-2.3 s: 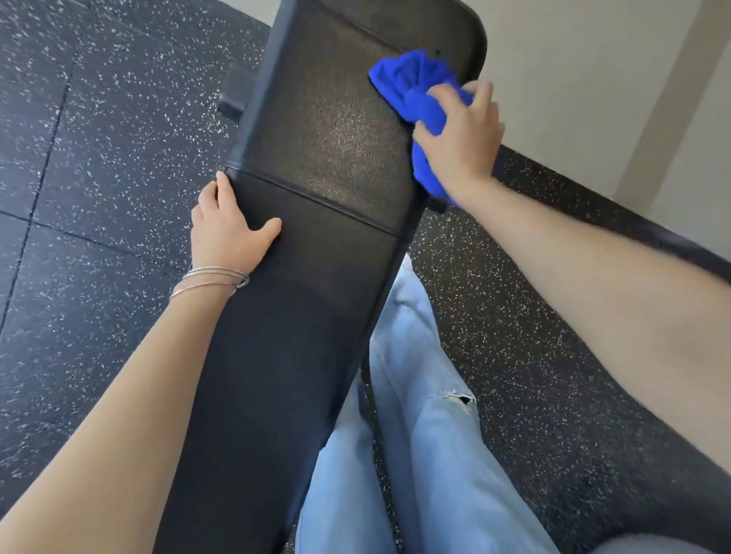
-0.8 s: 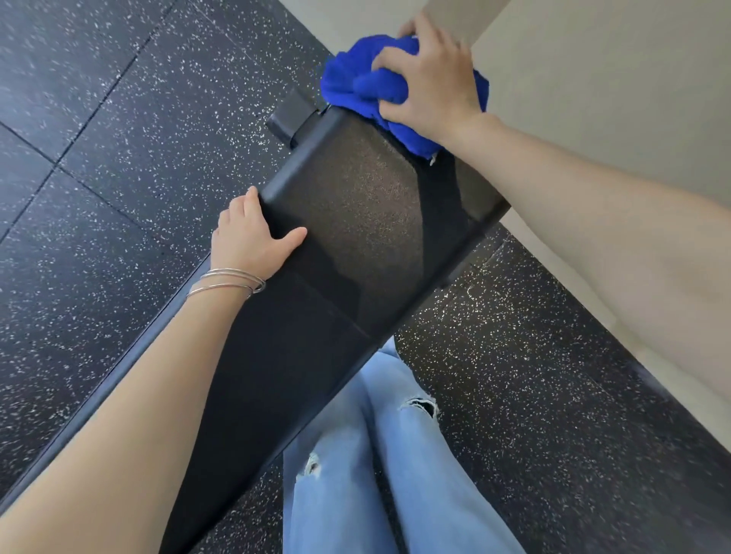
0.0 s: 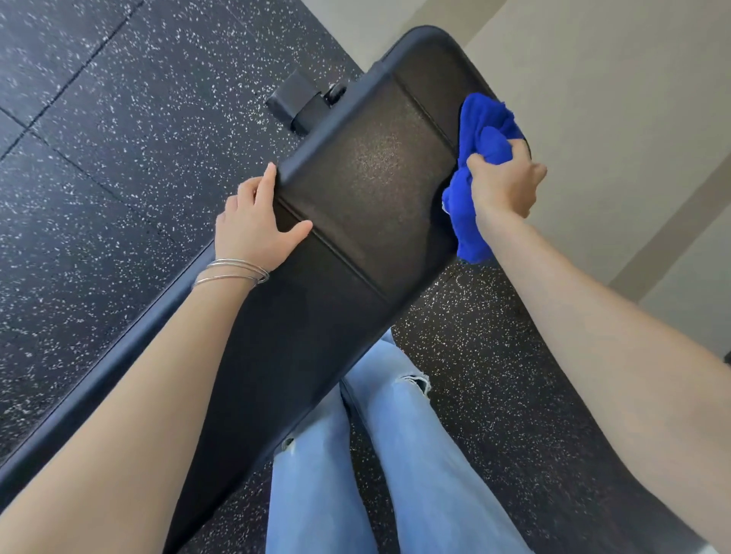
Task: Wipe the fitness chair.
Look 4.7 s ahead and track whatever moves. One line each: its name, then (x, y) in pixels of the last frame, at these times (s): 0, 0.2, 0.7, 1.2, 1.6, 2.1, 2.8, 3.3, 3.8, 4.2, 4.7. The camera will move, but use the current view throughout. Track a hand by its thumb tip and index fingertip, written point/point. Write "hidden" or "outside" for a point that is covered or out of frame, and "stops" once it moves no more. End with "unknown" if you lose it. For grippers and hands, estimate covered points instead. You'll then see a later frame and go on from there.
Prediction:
blue cleaning cloth: (480, 166) (448, 161) (316, 219) (404, 220) (441, 173) hidden hidden hidden hidden hidden hidden
left hand: (307, 219)/(269, 160) (294, 237)/(252, 179) (246, 284)/(200, 236) (260, 290)/(226, 230) (247, 247)/(172, 77) unknown
right hand: (479, 154)/(498, 147) (439, 146)/(458, 131) (317, 246)/(312, 239) (403, 235)/(396, 212) (418, 191)/(399, 132) unknown

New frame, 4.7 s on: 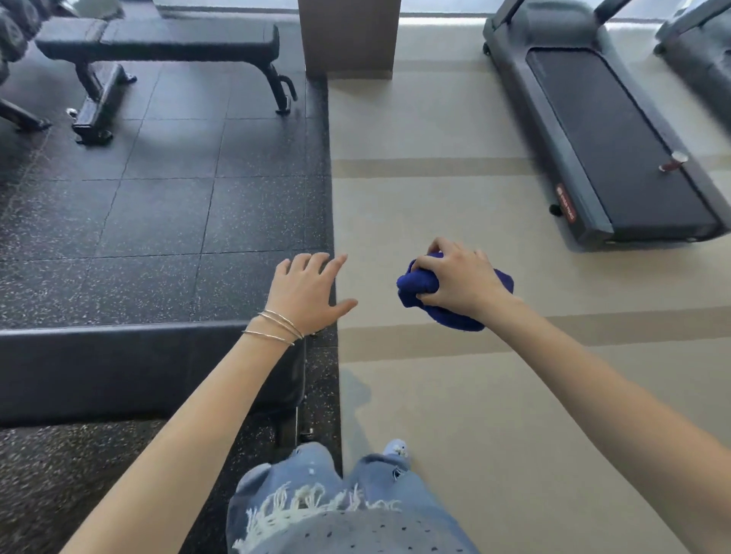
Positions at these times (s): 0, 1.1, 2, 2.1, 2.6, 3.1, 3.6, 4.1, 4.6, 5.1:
blue cleaning cloth: (443, 291) (413, 148) (405, 48) (397, 45) (335, 2) outside outside outside outside outside
left hand: (355, 294)/(342, 248) (353, 152)/(338, 121) (364, 63)/(343, 44) (358, 58)/(337, 39) (298, 11)/outside outside outside outside outside outside
right hand: (419, 291)/(415, 279) (400, 146)/(393, 142) (393, 49)/(387, 48) (386, 45)/(380, 46) (321, 5)/(318, 4) outside outside outside outside outside

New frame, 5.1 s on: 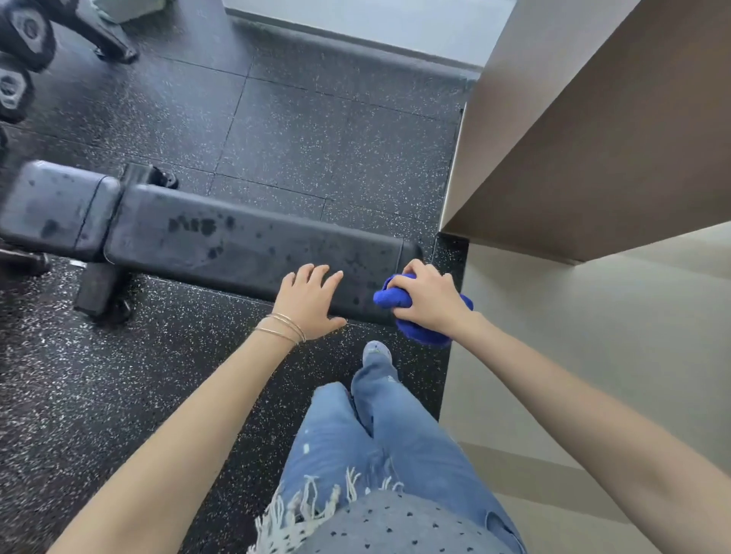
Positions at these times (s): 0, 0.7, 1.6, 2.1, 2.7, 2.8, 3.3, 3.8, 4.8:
blue cleaning cloth: (418, 306) (364, 249) (379, 240) (400, 270) (404, 253) (404, 253) (389, 319) (299, 290) (346, 280)
left hand: (345, 315)/(339, 263) (328, 263)/(327, 224) (327, 272)/(341, 226) (327, 272)/(341, 226) (328, 272)/(341, 227) (328, 272)/(342, 226) (323, 273)/(339, 229) (265, 267)/(286, 222) (270, 265)/(287, 219)
right hand: (394, 305)/(390, 288) (349, 244)/(356, 232) (367, 227)/(372, 220) (392, 263)/(396, 259) (393, 241)/(398, 235) (394, 241)/(398, 235) (383, 317)/(386, 308) (282, 291)/(287, 282) (342, 276)/(341, 270)

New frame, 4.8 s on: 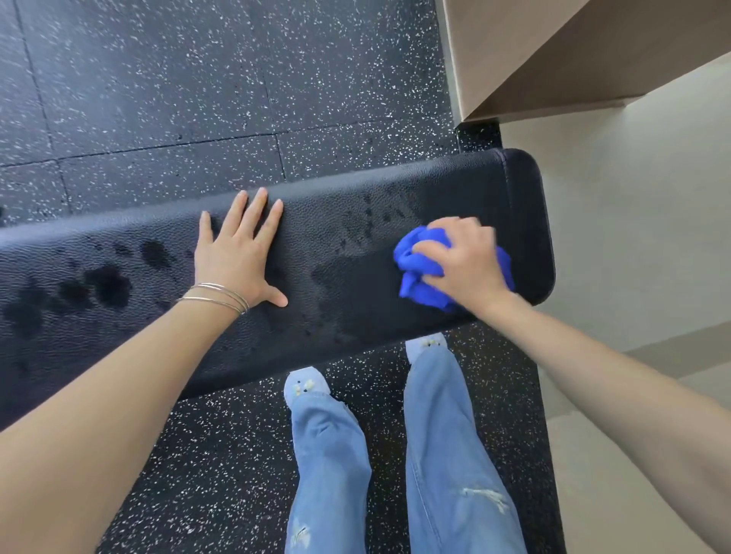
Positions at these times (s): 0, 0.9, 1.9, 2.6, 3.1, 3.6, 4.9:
blue cleaning cloth: (442, 267) (401, 173) (420, 194) (283, 221) (211, 302) (378, 320) (99, 389)
left hand: (287, 303)/(276, 197) (285, 305)/(274, 197) (278, 306)/(251, 204) (136, 334)/(103, 219) (140, 337)/(124, 224) (123, 381)/(123, 270) outside
right hand: (429, 263)/(424, 254) (373, 153)/(379, 138) (415, 160)/(432, 149) (267, 208)/(276, 184) (179, 304)/(187, 281) (380, 308)/(397, 293) (62, 413)/(55, 395)

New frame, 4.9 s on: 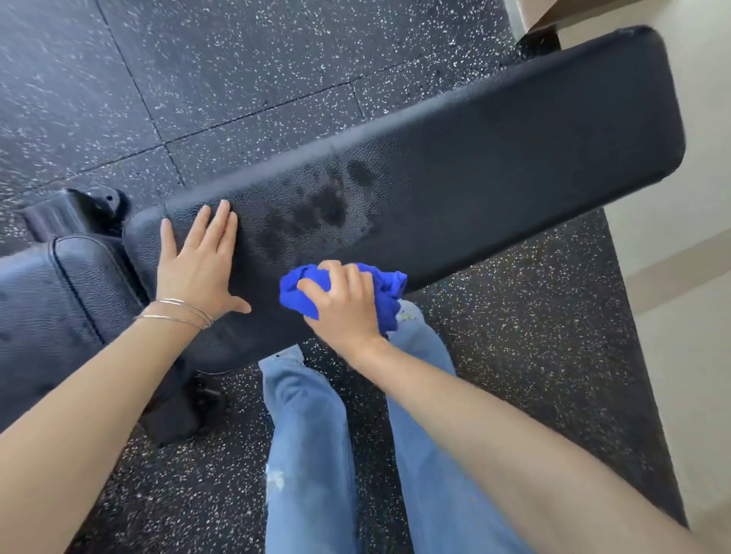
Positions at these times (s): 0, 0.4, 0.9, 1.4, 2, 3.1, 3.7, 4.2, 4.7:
blue cleaning cloth: (338, 294) (375, 206) (352, 229) (317, 170) (303, 220) (267, 314) (189, 189) (257, 336) (311, 326)
left hand: (246, 318)/(227, 215) (265, 313)/(231, 213) (266, 310)/(228, 210) (266, 311)/(227, 210) (263, 308)/(226, 211) (193, 323)/(145, 235) (191, 321)/(141, 238) (189, 320)/(142, 245) (182, 366)/(155, 304)
right hand: (315, 317)/(309, 302) (354, 199)/(349, 194) (334, 238)/(328, 220) (287, 165)/(283, 149) (273, 226)/(270, 206) (243, 321)/(237, 323) (152, 184)/(145, 160) (234, 352)/(229, 343) (293, 324)/(288, 314)

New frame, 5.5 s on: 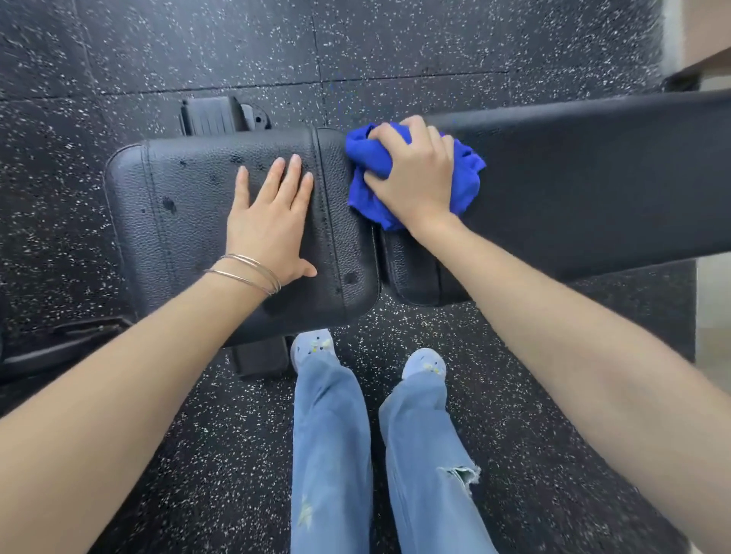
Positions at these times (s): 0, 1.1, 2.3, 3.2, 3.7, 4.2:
blue cleaning cloth: (405, 174) (424, 225) (337, 288) (337, 314) (231, 132) (292, 338)
left hand: (314, 271)/(306, 168) (315, 269)/(305, 167) (238, 294)/(215, 187) (239, 294)/(216, 187) (199, 308)/(163, 214) (198, 308)/(160, 218)
right hand: (373, 168)/(380, 147) (405, 248)/(406, 213) (320, 305)/(315, 272) (324, 335)/(315, 302) (190, 124)/(196, 78) (277, 362)/(265, 332)

